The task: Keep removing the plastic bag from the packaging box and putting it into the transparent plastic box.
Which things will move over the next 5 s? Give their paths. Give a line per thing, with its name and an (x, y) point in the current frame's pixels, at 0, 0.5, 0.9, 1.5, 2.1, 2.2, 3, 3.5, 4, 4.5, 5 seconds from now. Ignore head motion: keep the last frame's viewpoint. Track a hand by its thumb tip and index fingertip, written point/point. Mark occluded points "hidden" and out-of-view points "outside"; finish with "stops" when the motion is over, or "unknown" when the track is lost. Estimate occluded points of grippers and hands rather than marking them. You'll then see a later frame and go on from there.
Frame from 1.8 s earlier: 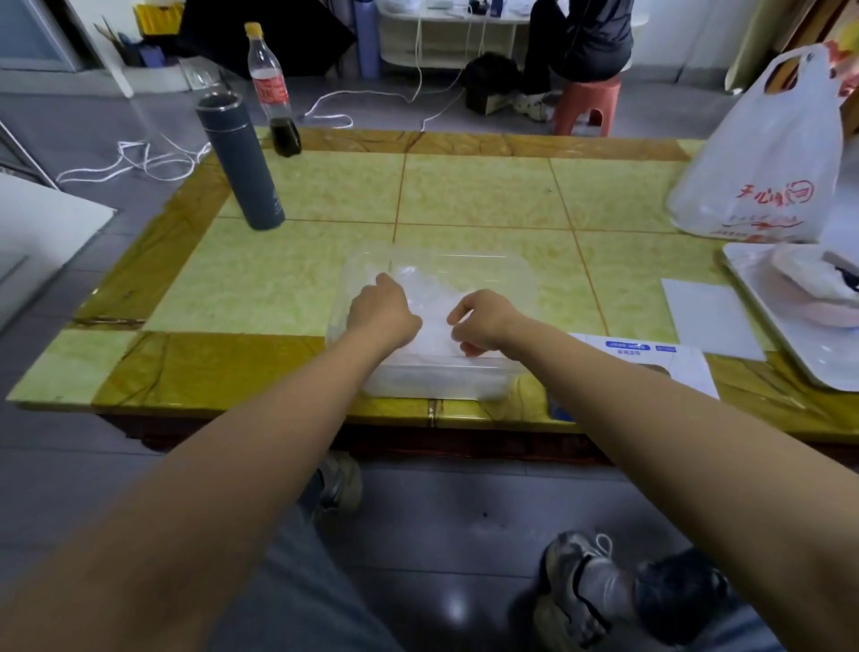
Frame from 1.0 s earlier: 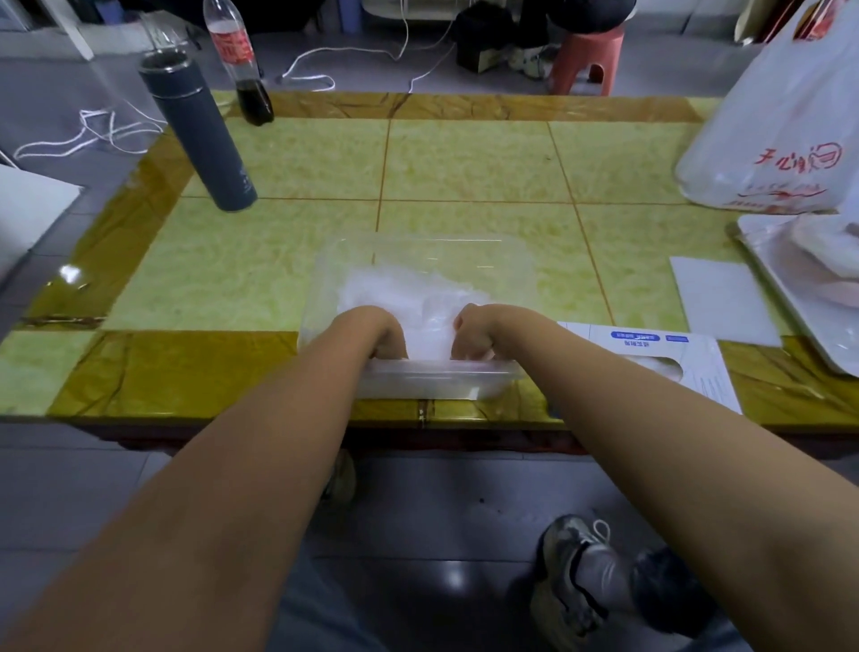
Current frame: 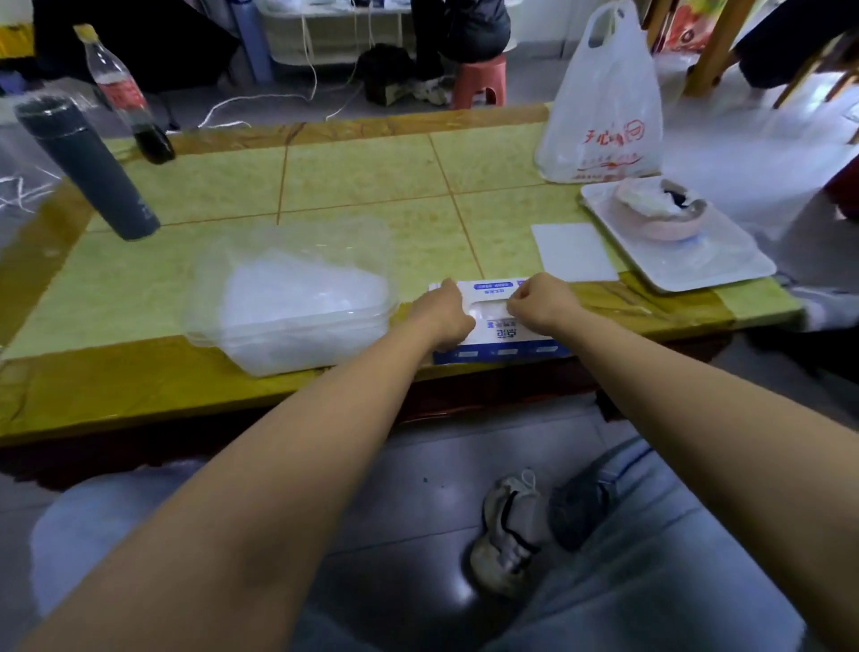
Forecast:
clear plastic glove: hidden hidden hidden (490, 302) (511, 287) (509, 294) (429, 409) (323, 372) (249, 345) (246, 264) (268, 265)
left hand: (467, 320)/(452, 299) (474, 337)/(430, 287) (473, 337)/(429, 287) (473, 336)/(427, 280) (454, 321)/(440, 310) (448, 296)/(450, 312) (414, 324)/(437, 313) (329, 331)/(319, 335) (283, 302)/(260, 308) (229, 256)/(233, 259) (260, 276)/(260, 268)
right hand: (516, 304)/(518, 317) (497, 314)/(510, 306) (474, 308)/(501, 307) (492, 300)/(506, 300) (520, 270)/(522, 267) (517, 282)/(516, 278) (455, 267)/(444, 278) (381, 277)/(394, 280) (326, 276)/(337, 279) (351, 239)/(350, 243) (326, 256)/(315, 256)

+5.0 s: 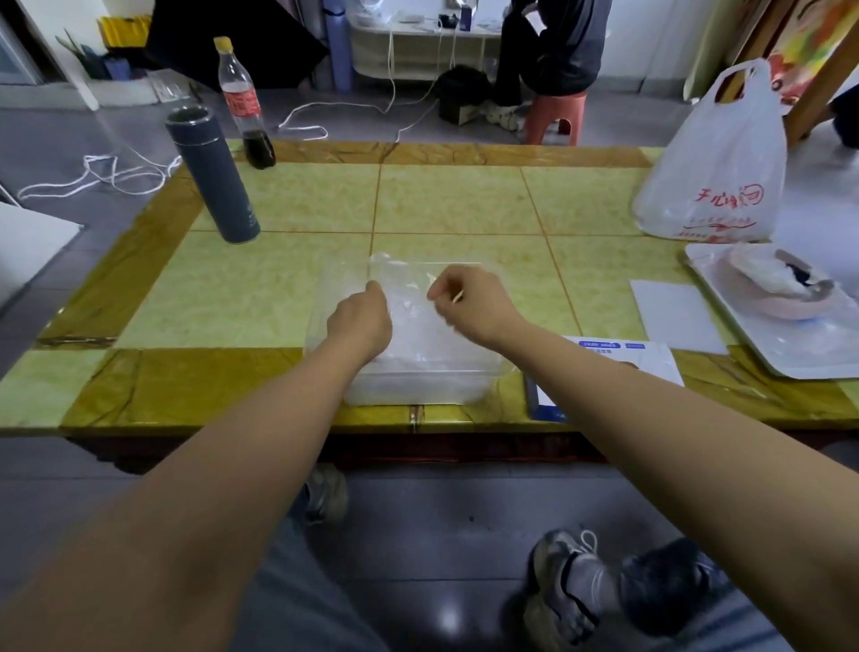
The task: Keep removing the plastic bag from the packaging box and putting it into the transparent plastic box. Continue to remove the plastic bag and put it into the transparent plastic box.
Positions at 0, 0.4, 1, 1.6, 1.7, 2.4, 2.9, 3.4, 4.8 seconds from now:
white and blue glove box: (620, 370) (620, 370) (620, 370) (620, 370) (620, 370) (599, 383) (604, 387) (593, 382) (609, 380)
clear plastic glove: (413, 312) (411, 331) (416, 335) (451, 339) stops
left hand: (374, 306)/(371, 296) (405, 289)/(402, 263) (380, 370)/(368, 318) (406, 290)/(395, 281) (447, 270)/(443, 279) (579, 392)/(552, 371) (581, 391)/(550, 364) (579, 388)/(548, 362) (541, 323)/(551, 327)
right hand: (447, 298)/(435, 296) (439, 351)/(423, 342) (458, 363)/(456, 313) (469, 296)/(461, 288) (511, 279)/(505, 286) (577, 365)/(596, 363) (604, 336)/(624, 350) (582, 366)/(595, 369) (590, 400)/(579, 384)

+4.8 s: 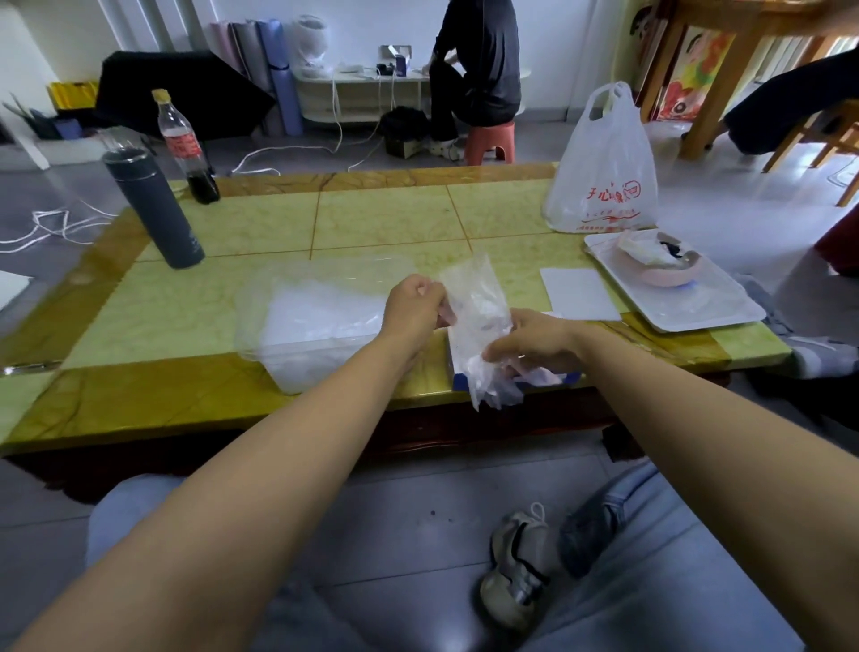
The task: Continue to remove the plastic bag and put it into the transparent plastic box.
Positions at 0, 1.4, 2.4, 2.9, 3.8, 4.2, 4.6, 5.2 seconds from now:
clear plastic glove: (479, 329) (345, 303) (356, 328) (352, 332) (332, 321) stops
left hand: (436, 294)/(442, 296) (285, 260)/(287, 269) (341, 333)/(333, 310) (319, 361)/(302, 329) (488, 343)/(478, 330) (486, 359)/(468, 340) stops
right hand: (486, 356)/(479, 346) (391, 286)/(393, 277) (373, 344)/(367, 328) (391, 340)/(391, 316) (531, 329)/(533, 340) (501, 340)/(513, 340) (505, 311)/(508, 313) (521, 317)/(531, 313)

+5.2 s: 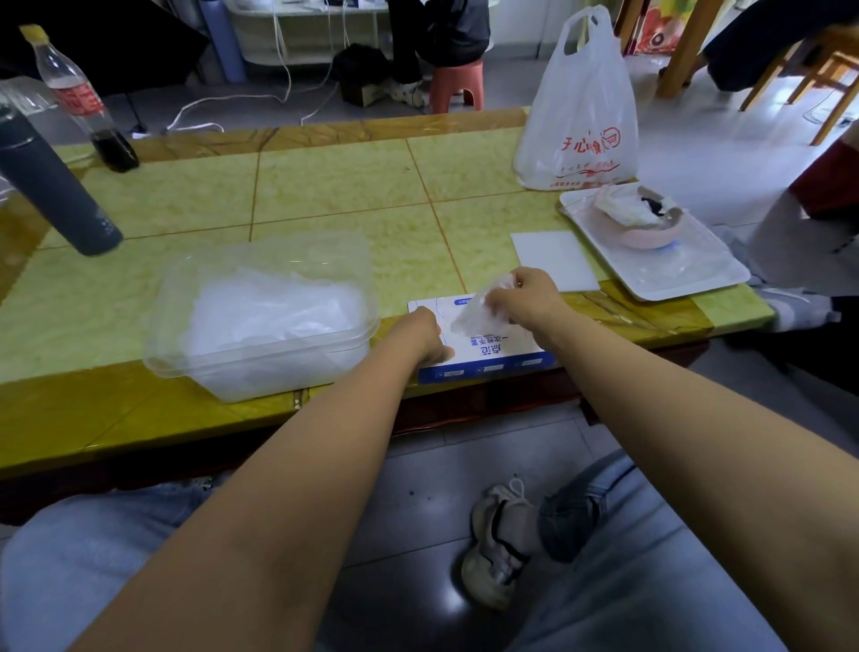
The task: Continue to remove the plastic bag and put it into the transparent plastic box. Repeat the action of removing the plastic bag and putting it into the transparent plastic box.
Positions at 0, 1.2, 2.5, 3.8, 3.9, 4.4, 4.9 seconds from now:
clear plastic glove: (483, 307) (433, 349) (412, 303) (275, 317) (272, 317) (279, 323) (277, 314)
left hand: (451, 342)/(427, 329) (422, 316)/(415, 330) (380, 299)/(378, 303) (261, 285)/(247, 279) (266, 286)/(249, 268) (275, 358)/(243, 321) (270, 310)/(260, 321)
right hand: (489, 297)/(500, 293) (430, 305)/(436, 313) (446, 255)/(446, 282) (307, 316)/(309, 320) (308, 312)/(309, 320) (320, 333)/(319, 332) (298, 314)/(299, 308)

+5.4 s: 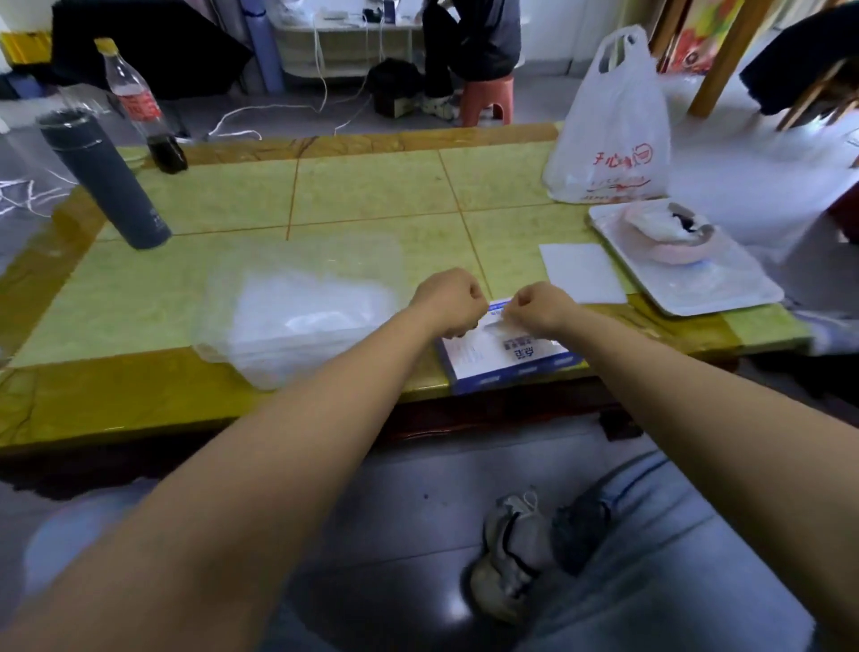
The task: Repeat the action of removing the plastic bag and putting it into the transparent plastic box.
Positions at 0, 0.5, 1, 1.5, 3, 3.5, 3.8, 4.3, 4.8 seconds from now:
white and blue glove box: (507, 347) (511, 350) (509, 353) (516, 352) (467, 358) stops
clear plastic glove: hidden hidden (503, 336) (508, 330) (338, 307) (319, 290) (315, 299) (334, 324) (333, 328)
left hand: (474, 306)/(475, 318) (489, 363)/(464, 329) (494, 360)/(457, 322) (494, 360)/(455, 323) (309, 273)/(302, 282) (269, 247)/(273, 250) (286, 256)/(292, 265) (319, 325)/(300, 325) (307, 327)/(295, 332)
right hand: (510, 314)/(515, 324) (490, 337)/(509, 334) (504, 312)/(521, 322) (514, 313)/(537, 328) (371, 251)/(369, 251) (357, 241)/(372, 214) (320, 271)/(317, 272) (331, 314)/(342, 315) (340, 327)/(359, 325)

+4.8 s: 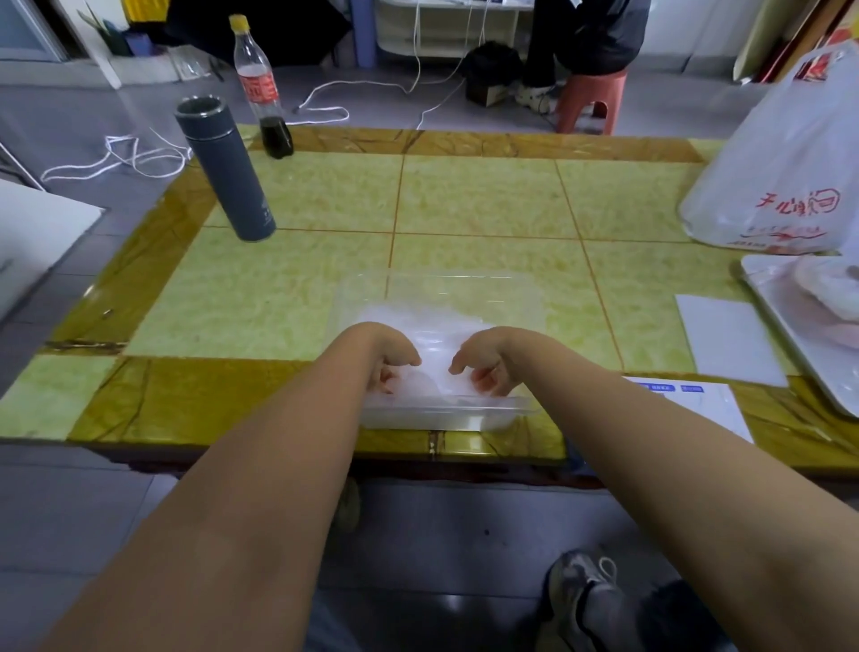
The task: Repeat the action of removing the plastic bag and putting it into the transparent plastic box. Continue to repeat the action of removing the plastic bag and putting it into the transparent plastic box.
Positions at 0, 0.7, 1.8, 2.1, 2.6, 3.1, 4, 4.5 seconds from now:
white and blue glove box: (678, 410) (678, 410) (641, 433) (648, 436) (609, 426) stops
clear plastic glove: (436, 360) (402, 337) (402, 337) (402, 337) (402, 337) hidden hidden hidden
clear plastic glove: hidden hidden (669, 414) (681, 385) (608, 319) (446, 273) (452, 271) (437, 347)
left hand: (416, 361)/(397, 360) (601, 340)/(606, 354) (618, 427)/(591, 400) (615, 423)/(599, 421) (629, 306)/(607, 329) (423, 274)/(435, 282) (403, 269)/(392, 267) (429, 336)/(411, 320)
right hand: (451, 367)/(465, 362) (630, 329)/(611, 338) (678, 367)/(687, 384) (703, 354)/(713, 381) (605, 312)/(610, 306) (483, 240)/(474, 247) (488, 274)/(509, 282) (461, 358)/(453, 349)

